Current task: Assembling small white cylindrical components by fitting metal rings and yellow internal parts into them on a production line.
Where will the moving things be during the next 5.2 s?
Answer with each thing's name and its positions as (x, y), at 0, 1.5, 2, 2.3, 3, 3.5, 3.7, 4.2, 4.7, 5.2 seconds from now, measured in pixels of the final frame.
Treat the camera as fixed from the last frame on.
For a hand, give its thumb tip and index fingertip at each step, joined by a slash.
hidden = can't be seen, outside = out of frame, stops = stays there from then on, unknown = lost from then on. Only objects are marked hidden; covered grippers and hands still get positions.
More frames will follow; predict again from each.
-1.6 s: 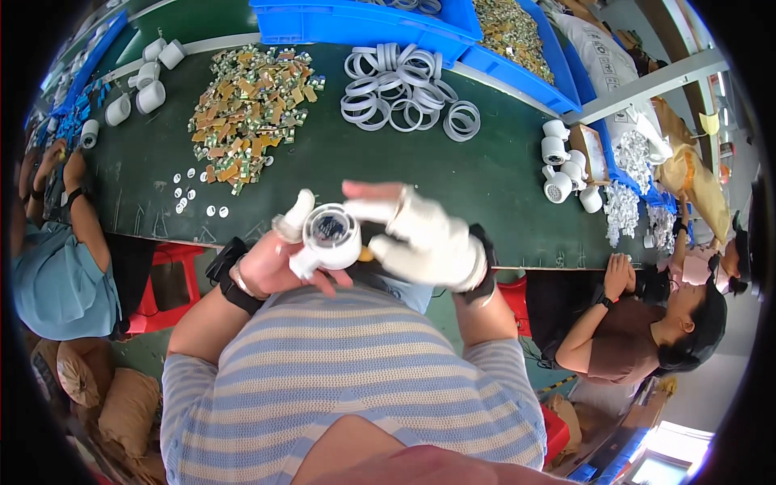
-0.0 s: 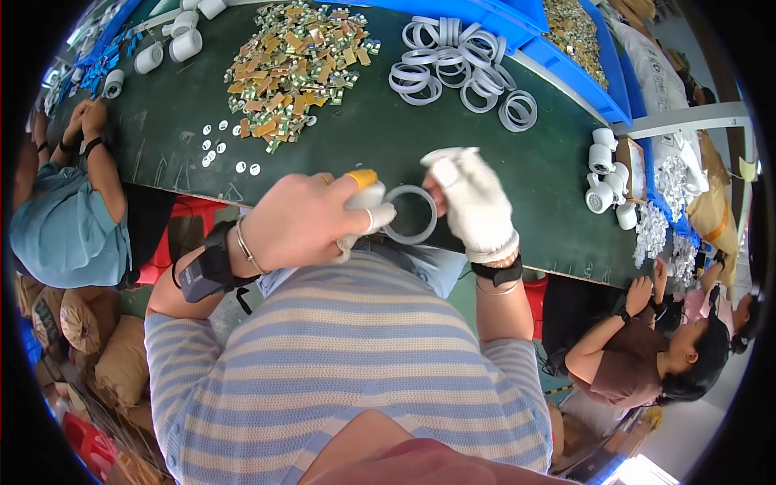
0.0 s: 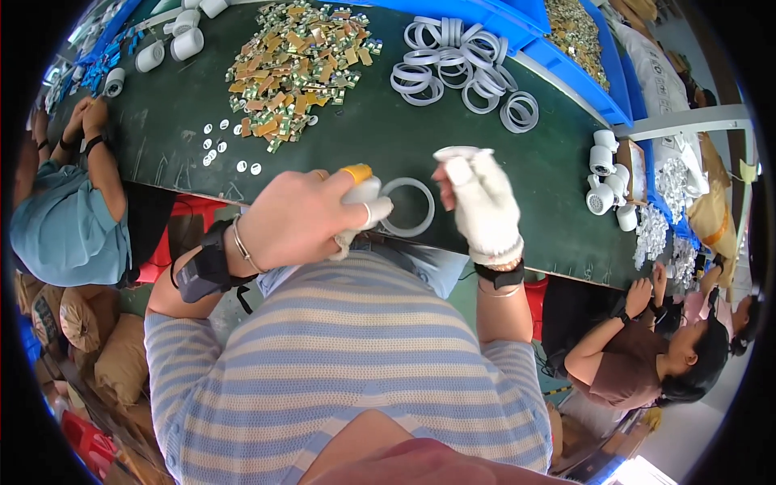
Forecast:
white cylindrical housing: (360, 202) (376, 174) (378, 177) (377, 180) (386, 209) (459, 178) (463, 174) (457, 164) (420, 226) (422, 230)
grey ring: (405, 207) (390, 201) (389, 204) (389, 208) (438, 185) (464, 173) (470, 170) (461, 156) hidden hidden
small yellow-green circuit board: hidden hidden hidden hidden hidden hidden (309, 121) (365, 166) (387, 203) (393, 215)
left hand: (328, 232)/(380, 213) (379, 238)/(364, 134) (381, 242)/(365, 139) (383, 244)/(368, 143) (392, 253)/(411, 191) (303, 131)/(302, 116) (297, 129)/(303, 118) (360, 176)/(368, 154) (375, 214)/(380, 196) (384, 225)/(389, 206)
right hand: (447, 170)/(432, 169) (416, 218)/(413, 193) (413, 221)/(411, 196) (411, 224)/(411, 201) (373, 222)/(389, 178) (461, 145)/(470, 136) (473, 177)/(478, 165) (438, 188)/(442, 184) (404, 217)/(410, 209) (410, 223)/(414, 212)

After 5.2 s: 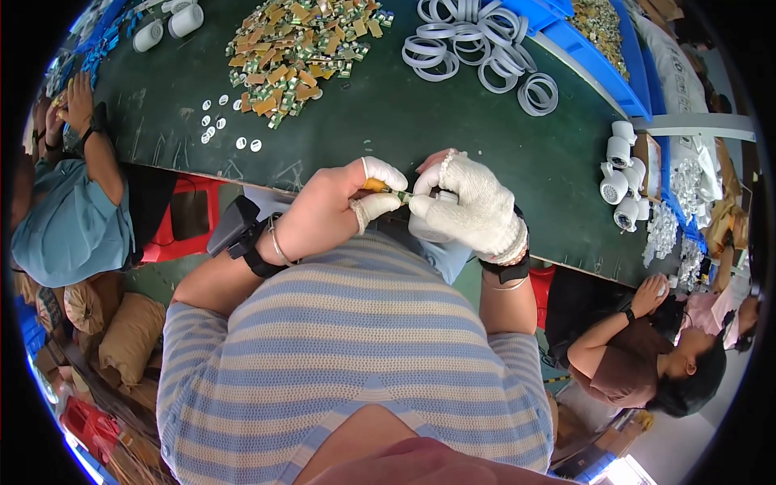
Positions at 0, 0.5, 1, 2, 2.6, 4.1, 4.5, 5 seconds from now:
white cylindrical housing: (433, 218) (423, 216) (199, 77) (145, 52) stops
white cylindrical housing: (614, 186) (614, 186) (614, 186) (381, 167) (372, 178) (398, 157) (399, 156) (410, 193)
grey ring: hidden hidden hidden hidden (455, 170) (400, 185) (402, 184) (439, 174)
left hand: (391, 207)/(397, 187) (386, 204)/(390, 190) (190, 75)/(185, 62) (361, 150)/(396, 143) (379, 218)/(398, 146) (390, 228)/(382, 114) (392, 223)/(381, 115) (402, 234)/(418, 167)
right hand: (419, 206)/(424, 195) (404, 207)/(413, 198) (439, 182)/(441, 159) (510, 108)/(522, 94) (475, 180)/(474, 173) (431, 207)/(425, 183) (433, 203)/(425, 178) (378, 212)/(398, 155)

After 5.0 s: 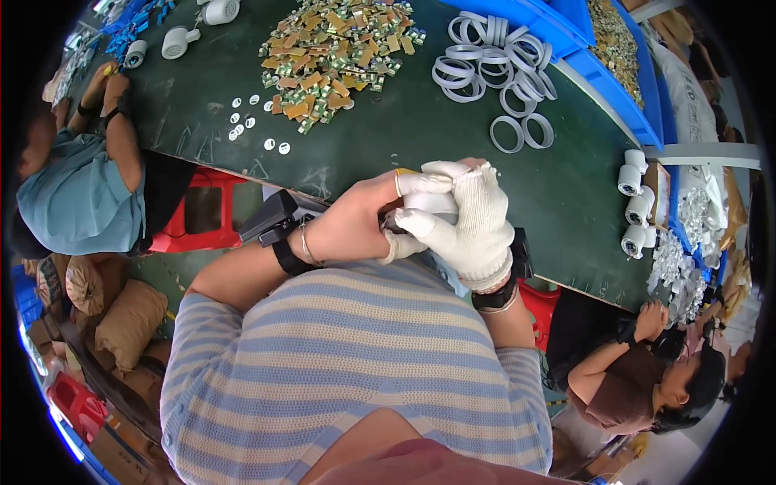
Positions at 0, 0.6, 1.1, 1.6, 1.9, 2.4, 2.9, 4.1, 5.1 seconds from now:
white cylindrical housing: (430, 209) (484, 189) (483, 172) (443, 216) (446, 218) (453, 220) (447, 223) (219, 24) (219, 24)
white cylindrical housing: hidden hidden hidden hidden hidden hidden hidden (590, 149) (417, 159)
grey ring: (463, 192) (492, 187) (495, 164) hidden hidden hidden hidden hidden hidden
grey ring: (507, 135) (507, 135) (507, 135) (507, 135) (507, 135) (507, 135) (507, 135) (507, 135) (438, 206)
small yellow-green circuit board: hidden (345, 101) (398, 150) (425, 196) (423, 200) (425, 211) (425, 213) hidden hidden
left hand: (422, 247)/(444, 183) (331, 100)/(334, 93) (393, 152)/(403, 138) (415, 202)/(431, 183) (412, 209)/(421, 193) (413, 218)/(420, 204) (415, 216)/(421, 204) (376, 185)/(378, 121) (392, 166)/(406, 129)
right hand: (403, 223)/(427, 170) (492, 159)/(504, 151) (474, 198)/(478, 196) (443, 206)/(448, 197) (442, 211)/(450, 203) (443, 220)/(446, 214) (431, 225)/(439, 214) (581, 151)/(602, 140) (474, 220)/(469, 193)

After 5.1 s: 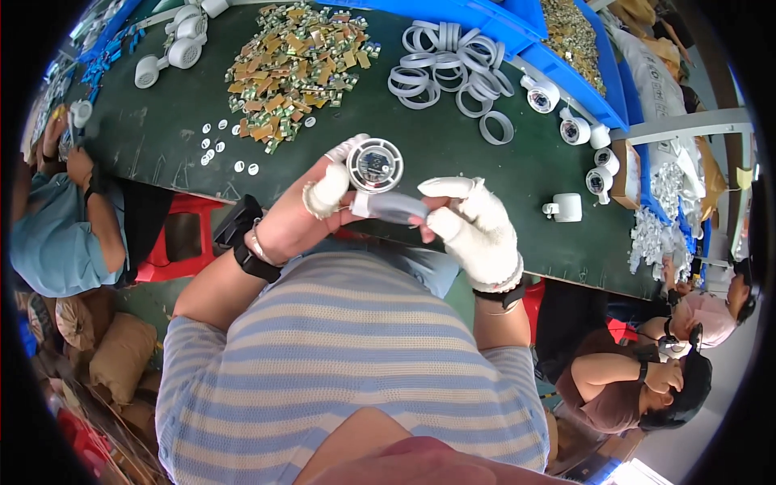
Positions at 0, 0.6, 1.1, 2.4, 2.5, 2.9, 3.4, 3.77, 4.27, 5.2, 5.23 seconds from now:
white cylindrical housing: (375, 167) (382, 178) (378, 187) (455, 180) (455, 181) (404, 218) stops
grey ring: (398, 209) (390, 201) (382, 194) (462, 173) (462, 174) hidden hidden hidden hidden hidden hidden
small yellow-green circuit board: hidden hidden hidden hidden (296, 136) (361, 179) (382, 204) (383, 215) stops
left hand: (350, 175)/(363, 140) (378, 236)/(368, 141) (378, 231)/(369, 145) (281, 134)/(281, 121) (288, 135)/(282, 126) (351, 190)/(358, 170) (368, 211)/(374, 190) (370, 222)/(377, 202) (374, 229)/(382, 212) stops
right hand: (433, 218)/(426, 193) (425, 212)/(417, 188) (419, 205)/(416, 180) (429, 208)/(438, 193) (427, 205)/(434, 193) (410, 208)/(412, 200) (401, 214)/(403, 203) (400, 221)/(404, 211) (398, 229)/(405, 217) stops

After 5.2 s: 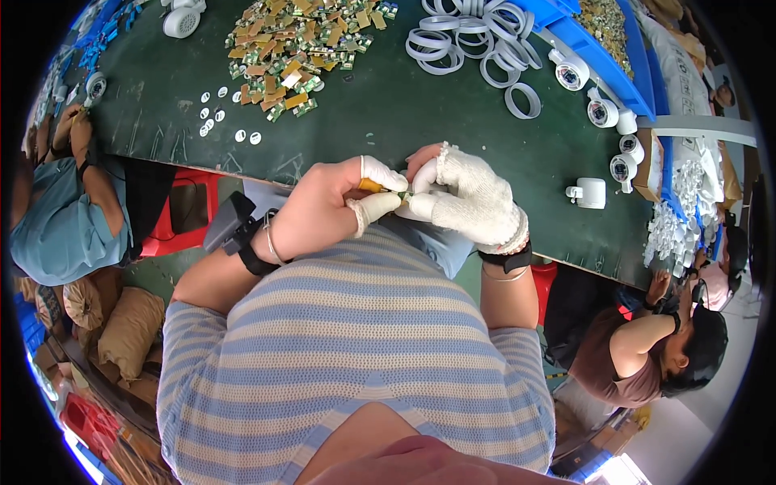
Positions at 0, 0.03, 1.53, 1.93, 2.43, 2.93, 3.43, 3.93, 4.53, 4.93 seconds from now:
white cylindrical housing: (421, 201) (421, 202) (413, 204) (420, 207) (402, 193) (400, 177) (413, 170) (425, 193) stops
small yellow-green circuit board: (403, 194) (403, 194) (397, 195) (404, 202) (263, 121) (355, 156) (372, 149) (391, 187) (394, 190) (399, 198)
left hand: (390, 205)/(400, 187) (390, 203)/(400, 186) (384, 207)/(392, 191) (391, 208)/(396, 195) (245, 115)/(249, 101) (338, 163)/(347, 147) (360, 161)/(364, 139) (378, 191)/(388, 172) (382, 197)/(392, 179) (384, 205)/(396, 188)
right hand: (418, 209)/(423, 196) (417, 210)/(423, 197) (410, 210)/(411, 194) (411, 212)/(416, 203) (437, 194)/(448, 168) (389, 203)/(386, 164) (397, 178)/(399, 169) (409, 193)/(410, 183) (409, 201)/(414, 188) (408, 214)/(413, 201)

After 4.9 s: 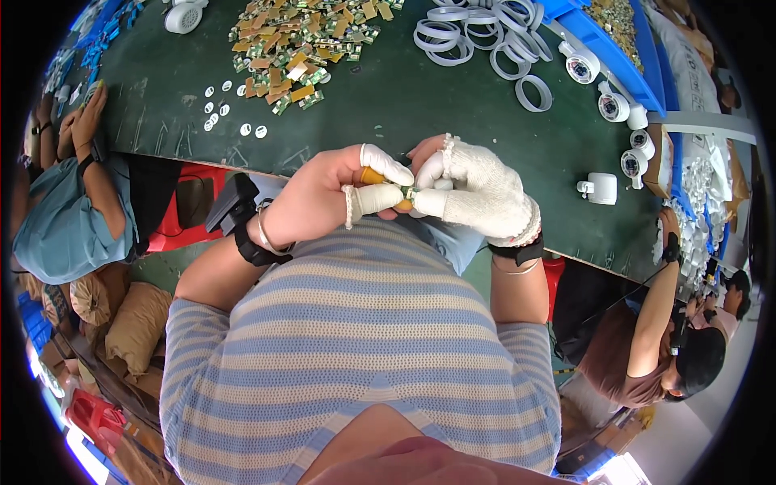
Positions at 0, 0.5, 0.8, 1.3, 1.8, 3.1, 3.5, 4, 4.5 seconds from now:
white cylindrical housing: (436, 192) (419, 199) (413, 202) (416, 201) (410, 198) (155, 49) stops
left hand: (392, 199)/(404, 181) (391, 197)/(399, 176) (392, 199)/(401, 185) (394, 193)/(402, 178) (390, 187)/(398, 174) (430, 227)/(452, 194) (414, 221)/(432, 199) (416, 249)/(435, 228) (351, 170)/(362, 143)
right hand: (417, 208)/(423, 194) (417, 204)/(425, 188) (412, 203)/(417, 195) (413, 201)/(419, 190) (410, 191)/(414, 184) (433, 189)/(459, 166) (417, 202)/(433, 175) (411, 224)/(421, 208) (604, 182)/(622, 189)

